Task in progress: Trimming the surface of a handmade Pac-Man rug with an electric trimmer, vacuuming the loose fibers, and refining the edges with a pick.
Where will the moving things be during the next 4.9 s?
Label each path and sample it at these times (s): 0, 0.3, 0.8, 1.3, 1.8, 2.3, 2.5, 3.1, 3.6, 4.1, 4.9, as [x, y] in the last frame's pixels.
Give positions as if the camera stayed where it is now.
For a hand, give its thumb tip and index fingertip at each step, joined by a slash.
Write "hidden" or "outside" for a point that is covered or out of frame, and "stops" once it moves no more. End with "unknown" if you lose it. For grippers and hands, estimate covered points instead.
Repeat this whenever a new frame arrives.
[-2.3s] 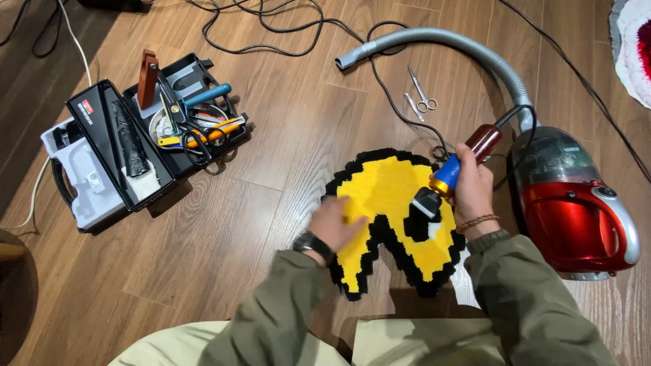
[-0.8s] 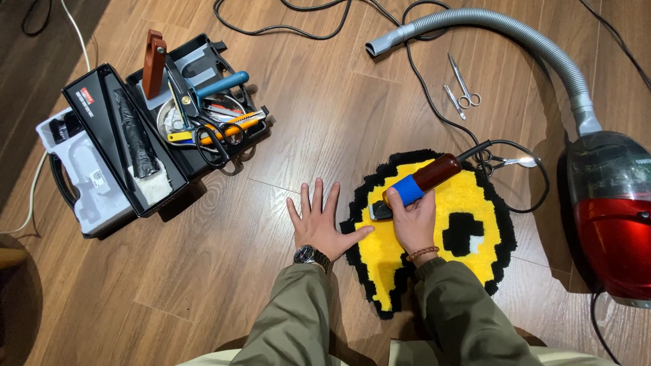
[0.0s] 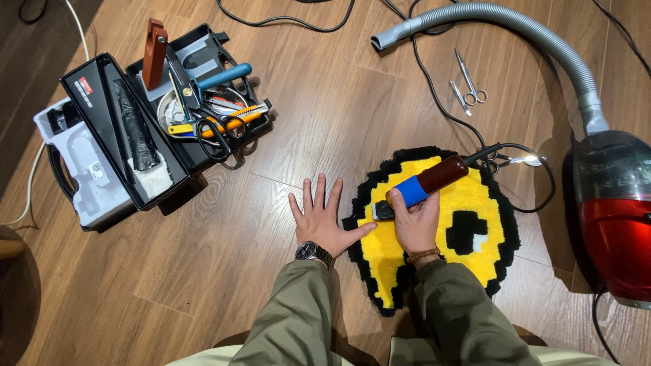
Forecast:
maroon electric trimmer with blue tape: [421, 185] [419, 185] [415, 186] [419, 187] [415, 189] [420, 189] [419, 189] [413, 192] [425, 190] [436, 187] [422, 195]
left hand: [374, 226]/[340, 179] [373, 226]/[340, 179] [374, 225]/[340, 179] [374, 225]/[340, 179] [374, 226]/[340, 179] [375, 226]/[341, 179] [375, 226]/[341, 179] [373, 226]/[341, 180] [374, 223]/[341, 179] [361, 192]/[338, 173] [358, 191]/[337, 168]
right hand: [393, 190]/[413, 184] [391, 190]/[410, 186] [388, 189]/[408, 184] [394, 188]/[413, 183] [389, 187]/[407, 185] [394, 188]/[413, 187] [393, 189]/[412, 187] [388, 188]/[405, 188] [403, 185]/[419, 186] [412, 182]/[426, 185] [399, 192]/[419, 179]

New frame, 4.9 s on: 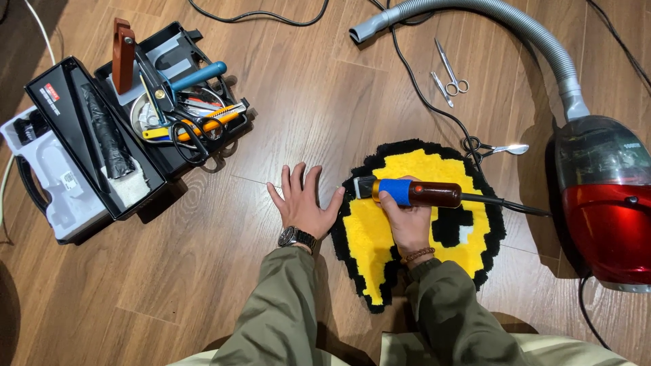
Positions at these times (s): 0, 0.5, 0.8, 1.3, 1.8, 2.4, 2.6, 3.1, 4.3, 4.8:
maroon electric trimmer with blue tape: [406, 192] [402, 195] [400, 195] [395, 196] [396, 198] [393, 197] [393, 198] [415, 188] [400, 182] [398, 183]
left hand: [341, 192]/[320, 168] [349, 214]/[321, 175] [349, 213]/[322, 175] [348, 213]/[321, 176] [348, 213]/[321, 175] [347, 214]/[321, 175] [348, 214]/[322, 175] [340, 196]/[319, 171] stops
right hand: [382, 191]/[403, 176] [374, 198]/[394, 180] [373, 200]/[391, 182] [371, 202]/[385, 183] [373, 203]/[388, 185] [371, 204]/[386, 183] [370, 203]/[385, 182] [396, 187]/[410, 174] [372, 185]/[395, 180] [370, 186]/[390, 184]

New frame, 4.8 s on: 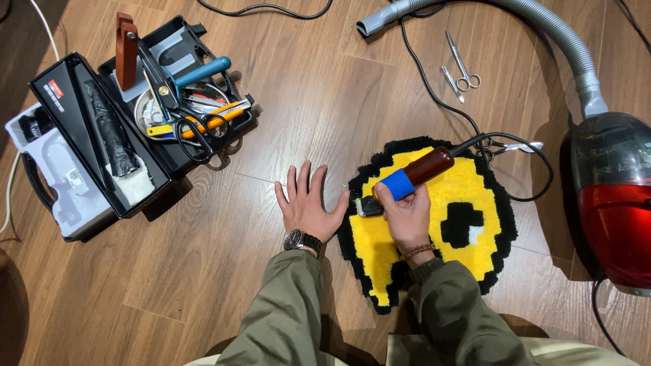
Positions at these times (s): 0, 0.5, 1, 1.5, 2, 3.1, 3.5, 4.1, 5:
maroon electric trimmer with blue tape: [406, 180] [404, 180] [405, 178] [427, 176] [438, 172] [435, 157] [431, 155] [430, 155] [424, 154]
left hand: [347, 194]/[325, 167] [343, 191]/[325, 167] [340, 194]/[325, 167] [346, 193]/[325, 168] [348, 196]/[325, 167] [364, 186]/[329, 160] [368, 187]/[329, 160] stops
right hand: [377, 183]/[398, 181] [374, 182]/[397, 178] [379, 180]/[396, 180] [401, 171]/[419, 171] [413, 167]/[430, 169] [409, 158]/[429, 153] [404, 157]/[426, 150] [405, 156]/[425, 151] [400, 153]/[419, 151]

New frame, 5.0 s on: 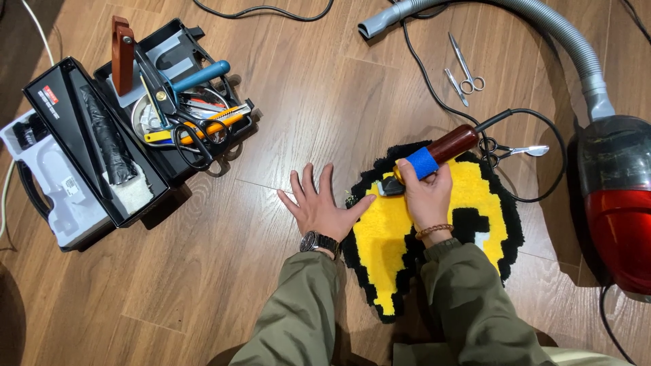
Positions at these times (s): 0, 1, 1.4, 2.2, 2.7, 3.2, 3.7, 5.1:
maroon electric trimmer with blue tape: [428, 160] [422, 160] [423, 162] [422, 162] [444, 164] [441, 164] [430, 163] [423, 161]
left hand: [374, 197]/[330, 165] [375, 197]/[332, 164] [375, 197]/[332, 164] [375, 196]/[332, 164] [369, 176]/[322, 155] [358, 172]/[322, 155] [363, 205]/[325, 166] [366, 207]/[326, 170]
right hand: [403, 159]/[423, 156] [399, 159]/[417, 157] [396, 158]/[416, 157] [397, 161]/[414, 160] [422, 159]/[437, 161] [416, 160]/[433, 160] [401, 164]/[423, 157] [397, 163]/[418, 156]

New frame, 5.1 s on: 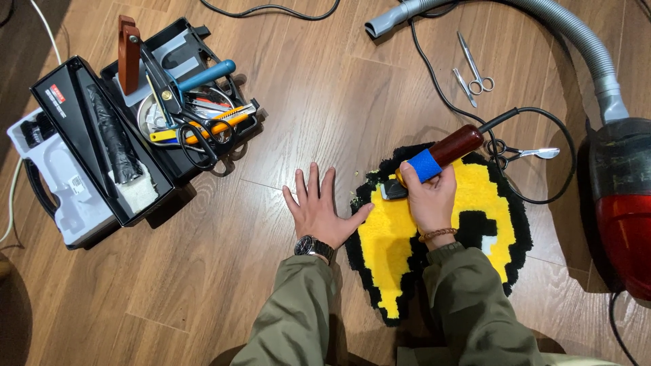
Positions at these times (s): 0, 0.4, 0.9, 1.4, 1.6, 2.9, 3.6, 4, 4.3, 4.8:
maroon electric trimmer with blue tape: [431, 161] [428, 162] [446, 162] [448, 164] [435, 167] [425, 168] [433, 167] [424, 168] [421, 169] [442, 167]
left hand: [374, 207]/[333, 169] [374, 206]/[334, 168] [375, 198]/[333, 164] [363, 174]/[329, 155] [359, 194]/[330, 164] [346, 191]/[330, 167] [346, 192]/[330, 167] [347, 192]/[330, 167] [347, 192]/[330, 167] [359, 193]/[332, 165]
right hand: [405, 163]/[427, 155] [400, 164]/[421, 158] [419, 160]/[439, 156] [421, 158]/[437, 160] [407, 171]/[428, 164] [397, 168]/[420, 162] [408, 165]/[428, 161] [397, 170]/[420, 162] [394, 169]/[418, 162] [418, 163]/[437, 162]

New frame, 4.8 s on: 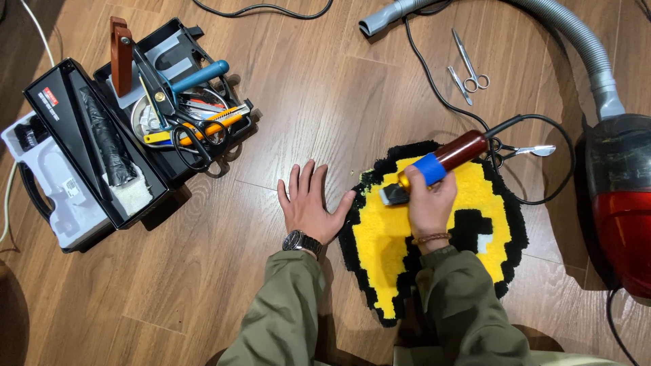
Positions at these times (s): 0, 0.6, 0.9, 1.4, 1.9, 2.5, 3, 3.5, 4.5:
maroon electric trimmer with blue tape: [435, 167] [478, 162] [475, 159] [454, 150] [452, 146] [450, 144] [441, 146] stops
left hand: [353, 194]/[325, 167] [368, 188]/[335, 157] [373, 189]/[335, 159] [380, 198]/[338, 161] stops
right hand: [411, 163]/[430, 162] [459, 160]/[473, 155] [450, 157]/[465, 155] [426, 152]/[451, 140] [420, 145]/[447, 137] [422, 144]/[447, 136] [412, 146]/[434, 141] [415, 145]/[438, 139] [408, 148]/[432, 140]

